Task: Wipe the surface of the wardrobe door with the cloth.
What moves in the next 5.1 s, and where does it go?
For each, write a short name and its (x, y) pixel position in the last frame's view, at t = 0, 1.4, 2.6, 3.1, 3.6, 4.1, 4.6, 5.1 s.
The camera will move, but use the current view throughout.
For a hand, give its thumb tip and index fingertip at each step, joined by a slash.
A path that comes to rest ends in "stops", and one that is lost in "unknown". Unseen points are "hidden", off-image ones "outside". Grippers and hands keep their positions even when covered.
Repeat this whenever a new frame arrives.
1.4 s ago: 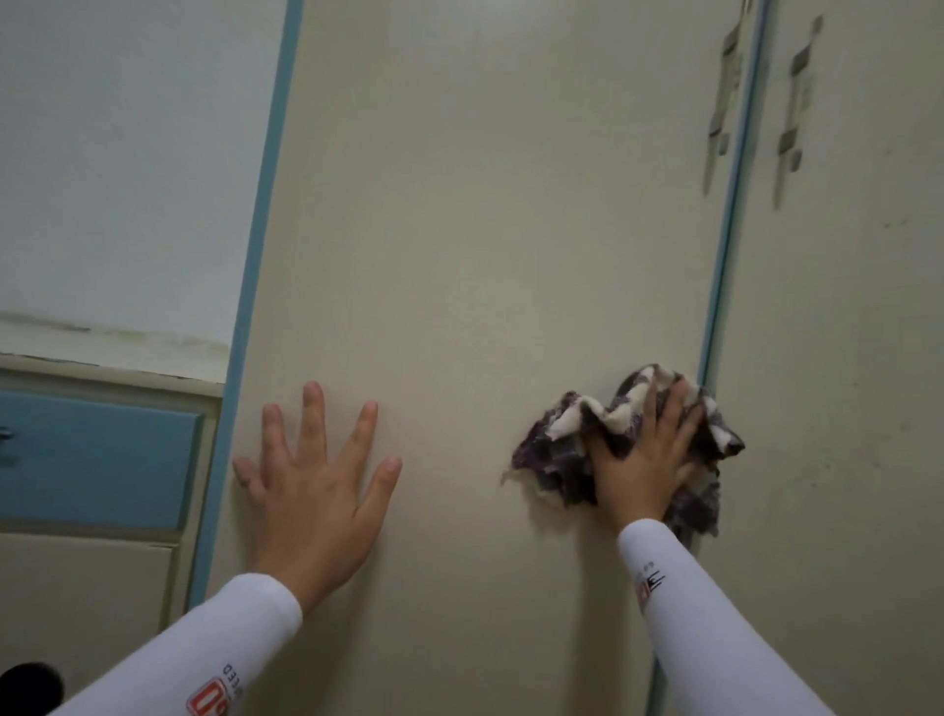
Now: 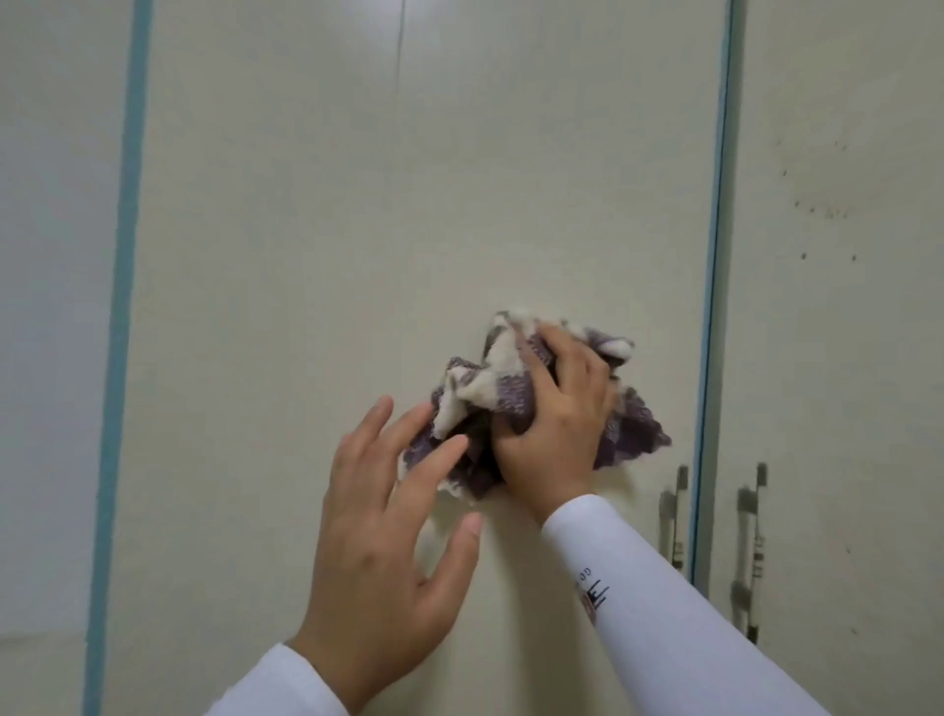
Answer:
purple and white checkered cloth: (531, 406) (794, 463) (871, 417) (843, 414) (806, 369) (809, 145) outside (814, 11)
left hand: (471, 496)/(457, 432) (744, 305)/(755, 335) (751, 342)/(767, 334) (794, 353)/(767, 377) (807, 366)/(759, 323) (822, 123)/(820, 52) outside (825, 7)/outside
right hand: (502, 394)/(511, 319) (893, 427)/(832, 437) (924, 359)/outside (885, 391)/(893, 387) (823, 360)/(814, 314) (832, 131)/(845, 72) outside outside

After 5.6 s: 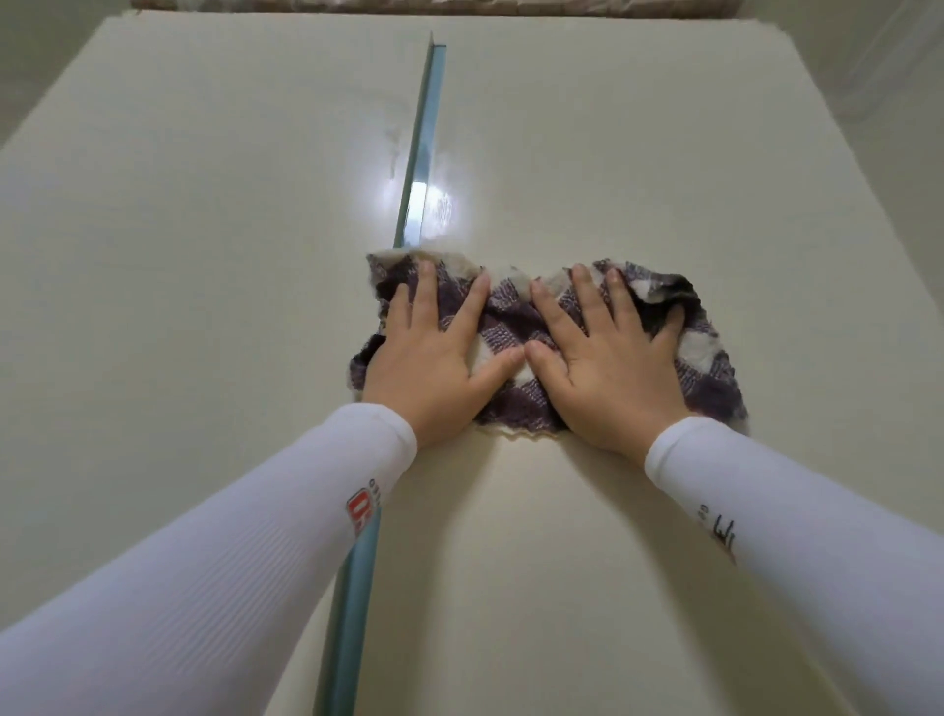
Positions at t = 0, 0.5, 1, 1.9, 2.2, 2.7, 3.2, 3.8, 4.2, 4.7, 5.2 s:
purple and white checkered cloth: (534, 347) (536, 690) (535, 393) (547, 149) (650, 152) (729, 165) (560, 155) (562, 216) (723, 235) (786, 358) (581, 370)
left hand: (521, 344)/(485, 263) (499, 681)/(453, 579) (512, 380)/(484, 300) (552, 150)/(526, 108) (665, 156)/(632, 116) (751, 166)/(718, 123) (567, 152)/(524, 112) (578, 207)/(524, 162) (754, 229)/(697, 178) (811, 348)/(749, 268) (594, 372)/(540, 288)
right hand: (531, 332)/(533, 272) (528, 668)/(520, 568) (520, 369)/(514, 307) (557, 140)/(565, 106) (661, 142)/(671, 105) (748, 155)/(764, 117) (577, 140)/(588, 103) (574, 211)/(602, 156) (750, 235)/(775, 187) (808, 362)/(838, 297) (596, 368)/(626, 297)

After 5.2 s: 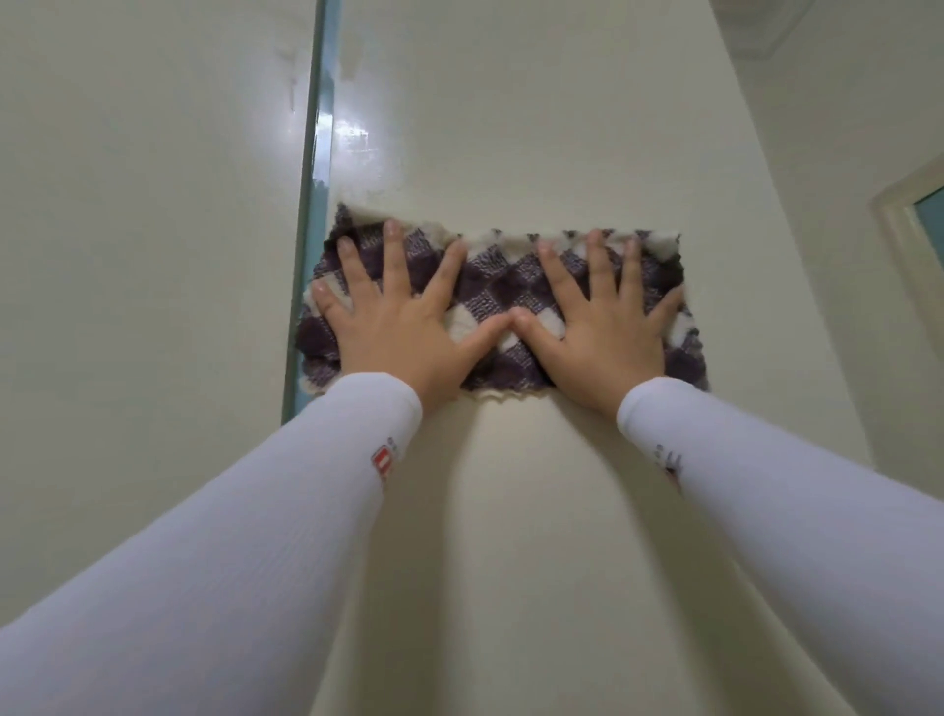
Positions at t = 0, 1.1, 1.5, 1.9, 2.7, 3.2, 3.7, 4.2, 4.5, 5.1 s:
purple and white checkered cloth: (501, 310) (648, 358) (727, 511) outside (631, 656) outside outside outside outside outside
left hand: (511, 311)/(459, 230) (696, 369)/(620, 273) (766, 530)/(689, 428) outside/(696, 695) (630, 661)/(562, 555) outside outside outside outside outside
right hand: (515, 308)/(542, 237) (677, 364)/(678, 287) (762, 517)/(760, 435) outside/(784, 706) (645, 645)/(656, 542) outside outside outside outside outside

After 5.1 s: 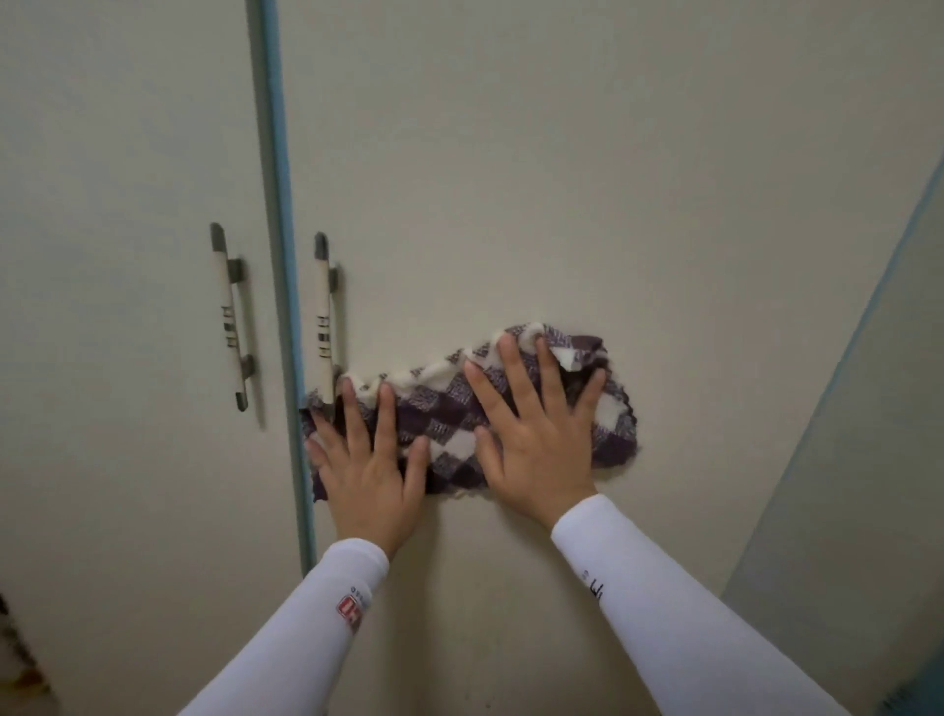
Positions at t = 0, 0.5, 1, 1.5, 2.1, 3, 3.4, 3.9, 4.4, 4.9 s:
purple and white checkered cloth: (469, 421) (426, 499) (391, 541) (366, 529) (586, 613) (502, 645) (365, 592) (466, 670) outside outside
left hand: (424, 432)/(385, 378) (388, 510)/(385, 471) (373, 578)/(382, 524) (271, 543)/(284, 522) (354, 534)/(303, 499) (333, 608)/(310, 550) (325, 649)/(314, 572) (375, 677)/(355, 593) (378, 656)/(358, 590) (356, 663)/(344, 613)
right hand: (483, 418)/(474, 350) (437, 506)/(411, 457) (377, 547)/(409, 480) (329, 549)/(307, 493) (570, 628)/(536, 566) (464, 625)/(508, 588) (310, 611)/(297, 569) (447, 686)/(421, 631) outside/(600, 689) outside/(398, 682)

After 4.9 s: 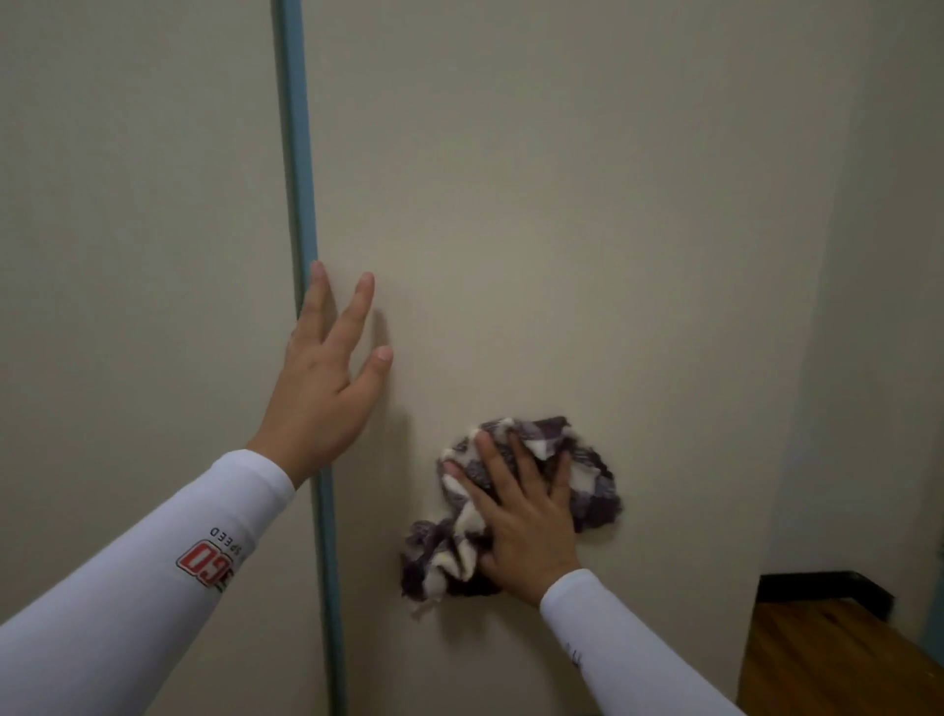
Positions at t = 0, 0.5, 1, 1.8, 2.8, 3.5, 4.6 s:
purple and white checkered cloth: (509, 505) (356, 483) (398, 385) (693, 408) (468, 592) (412, 679) (682, 694)
left hand: (393, 340)/(367, 262) (373, 475)/(341, 385) (377, 431)/(315, 352) (454, 455)/(385, 390) (378, 480)/(344, 414) (395, 667)/(350, 581) (483, 632)/(419, 548)
right hand: (466, 531)/(446, 449) (323, 518)/(281, 461) (336, 435)/(310, 358) (651, 403)/(692, 326) (440, 645)/(400, 557) outside/(331, 693) (671, 693)/(748, 631)

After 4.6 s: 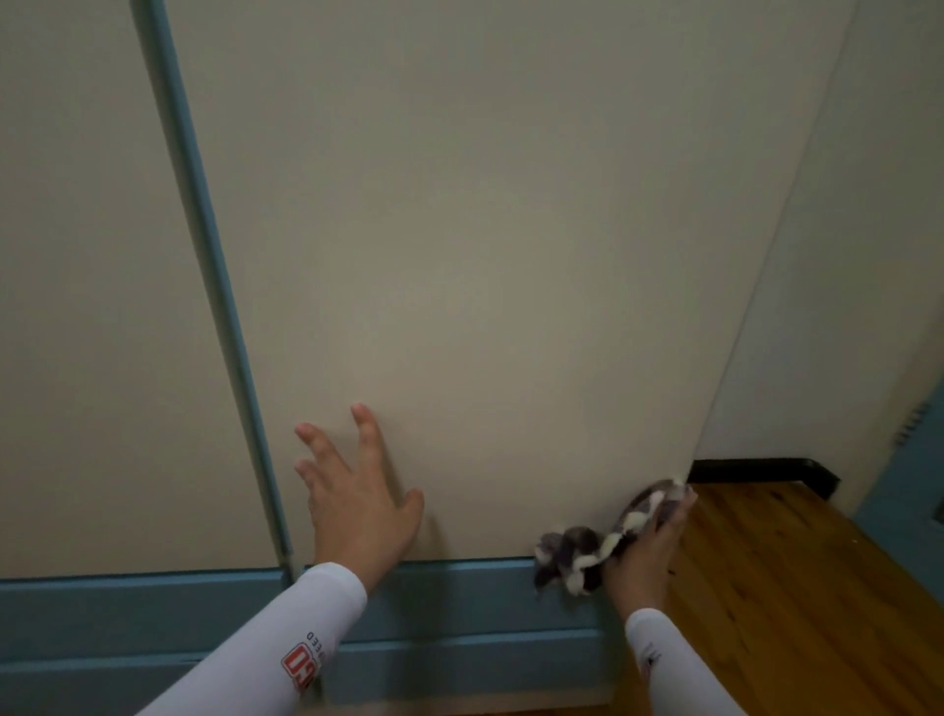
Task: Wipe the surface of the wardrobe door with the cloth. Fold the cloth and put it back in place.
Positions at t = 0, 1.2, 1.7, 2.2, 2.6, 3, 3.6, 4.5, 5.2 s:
purple and white checkered cloth: (615, 542) (359, 417) (438, 75) (723, 99) outside outside outside hidden hidden
left hand: (418, 480)/(352, 401) (315, 337)/(239, 234) (286, 233)/(187, 126) (326, 143)/(244, 45) (228, 42)/outside (308, 4)/outside outside unknown
right hand: (606, 542)/(686, 490) (327, 436)/(288, 398) (408, 95)/outside (641, 69)/outside (394, 12)/outside (224, 6)/outside outside unknown

